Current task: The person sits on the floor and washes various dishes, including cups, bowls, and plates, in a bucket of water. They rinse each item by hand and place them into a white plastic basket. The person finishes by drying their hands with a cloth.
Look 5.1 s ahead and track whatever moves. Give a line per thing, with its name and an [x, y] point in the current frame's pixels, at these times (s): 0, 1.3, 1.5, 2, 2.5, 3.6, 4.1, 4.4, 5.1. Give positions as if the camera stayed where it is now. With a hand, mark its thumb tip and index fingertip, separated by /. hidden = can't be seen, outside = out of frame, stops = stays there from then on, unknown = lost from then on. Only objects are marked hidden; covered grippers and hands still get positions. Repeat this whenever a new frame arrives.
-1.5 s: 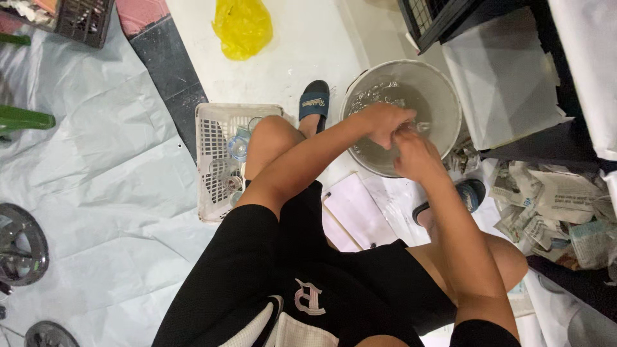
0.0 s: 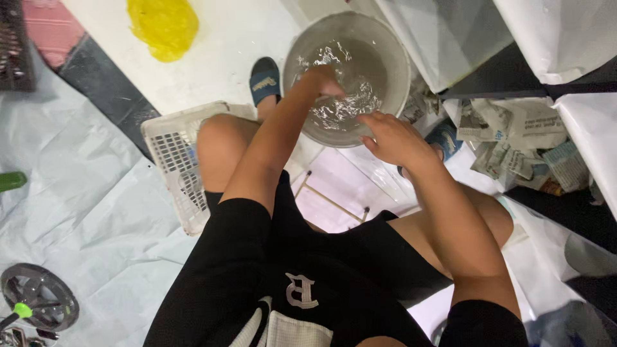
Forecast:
clear drinking glass: [339, 81] [347, 73] [340, 84] [354, 89] [347, 83] hidden [355, 87] [338, 93] [152, 152]
left hand: [339, 99]/[328, 87] [348, 93]/[339, 55] [347, 101]/[337, 61] [347, 105]/[350, 67] [343, 99]/[342, 61] [334, 83]/[331, 72] [343, 93]/[345, 75] [336, 110]/[335, 81] [176, 159]/[147, 146]
right hand: [364, 139]/[359, 117] [370, 101]/[353, 75] [360, 105]/[343, 87] [357, 116]/[353, 109] [352, 114]/[341, 98] [358, 140]/[353, 122] [364, 115]/[364, 92] [353, 101]/[343, 76] [320, 115]/[307, 89]

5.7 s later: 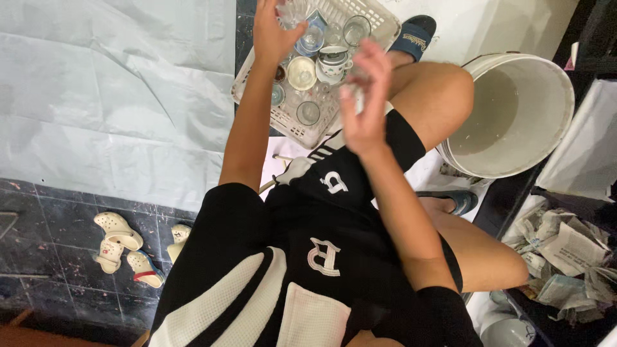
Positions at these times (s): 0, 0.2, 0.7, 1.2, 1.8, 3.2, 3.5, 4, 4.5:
clear drinking glass: [292, 12] [301, 2] hidden hidden hidden hidden hidden hidden hidden
white bowl with blue pattern: [507, 331] [507, 331] [507, 331] [507, 331] hidden [506, 313] [492, 344] [562, 259] [560, 166]
left hand: [304, 23]/[284, 2] [306, 13]/outside [298, 2]/outside unknown
right hand: [344, 86]/[357, 59] [326, 100]/[329, 77] [331, 101]/[336, 76] [336, 100]/[342, 73] [453, 160]/[480, 134] [483, 317]/[490, 311] outside [564, 303]/[616, 324] [549, 177]/[557, 172]

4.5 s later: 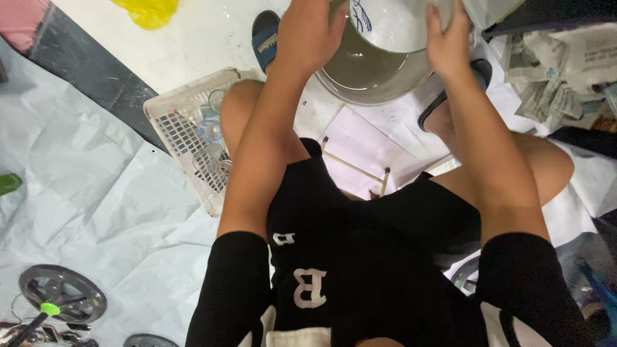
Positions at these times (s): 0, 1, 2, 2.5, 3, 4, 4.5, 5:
white bowl with blue pattern: [397, 14] [362, 36] [354, 43] [364, 38] [367, 21] [369, 35] [367, 31] [364, 20]
left hand: [348, 1]/outside [340, 4]/outside [342, 5]/[338, 2] [342, 5]/[337, 5] [343, 4]/[340, 3] outside/[331, 9] [336, 1]/[330, 8] [337, 8]/[331, 14]
right hand: [431, 13]/outside [383, 42]/[386, 40] [362, 50]/[357, 55] [374, 39]/[378, 28] [393, 16]/[395, 14] [376, 33]/[371, 24] [401, 26]/[399, 22] unknown

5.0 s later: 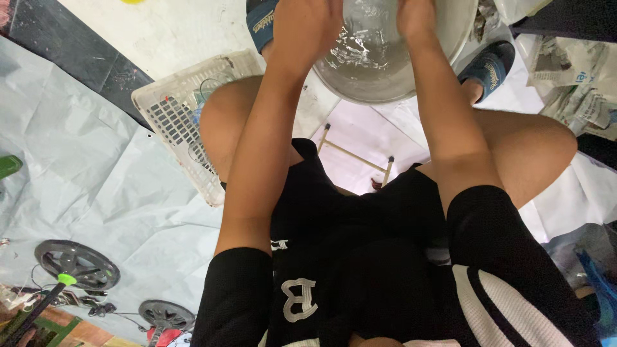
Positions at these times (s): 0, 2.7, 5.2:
white bowl with blue pattern: [369, 14] [332, 5] hidden
left hand: outside/[330, 2] outside unknown

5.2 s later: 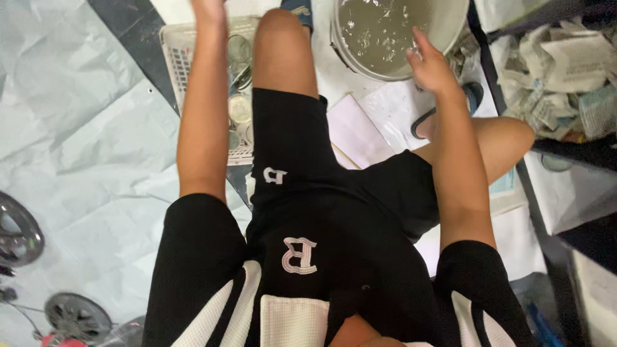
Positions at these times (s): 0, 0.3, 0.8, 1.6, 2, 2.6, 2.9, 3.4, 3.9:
white bowl with blue pattern: hidden [184, 59] [236, 91] [243, 91] [244, 91] [249, 73] stops
small clear glass cup: [554, 161] [554, 161] [554, 161] [554, 161] [554, 161] [554, 161] [554, 161] [554, 161] [568, 109]
right hand: [409, 52]/[419, 25] [423, 36]/[432, 10] [414, 41]/[422, 17] [406, 44]/[414, 23] [405, 46]/[410, 25] [426, 43]/[428, 22] [425, 34]/outside [565, 129]/[591, 115] [569, 103]/[596, 105]

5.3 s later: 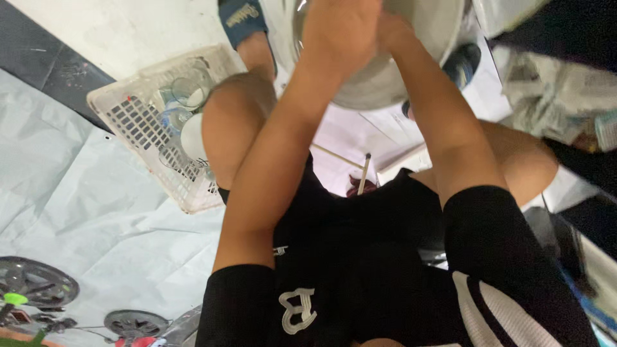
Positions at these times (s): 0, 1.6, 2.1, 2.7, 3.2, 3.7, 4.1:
small clear glass cup: hidden outside outside outside outside [369, 4] [348, 14]
right hand: [360, 28]/[364, 17] outside outside outside [370, 25]/[376, 10] [390, 18]/[393, 9] [387, 16]/[371, 27]

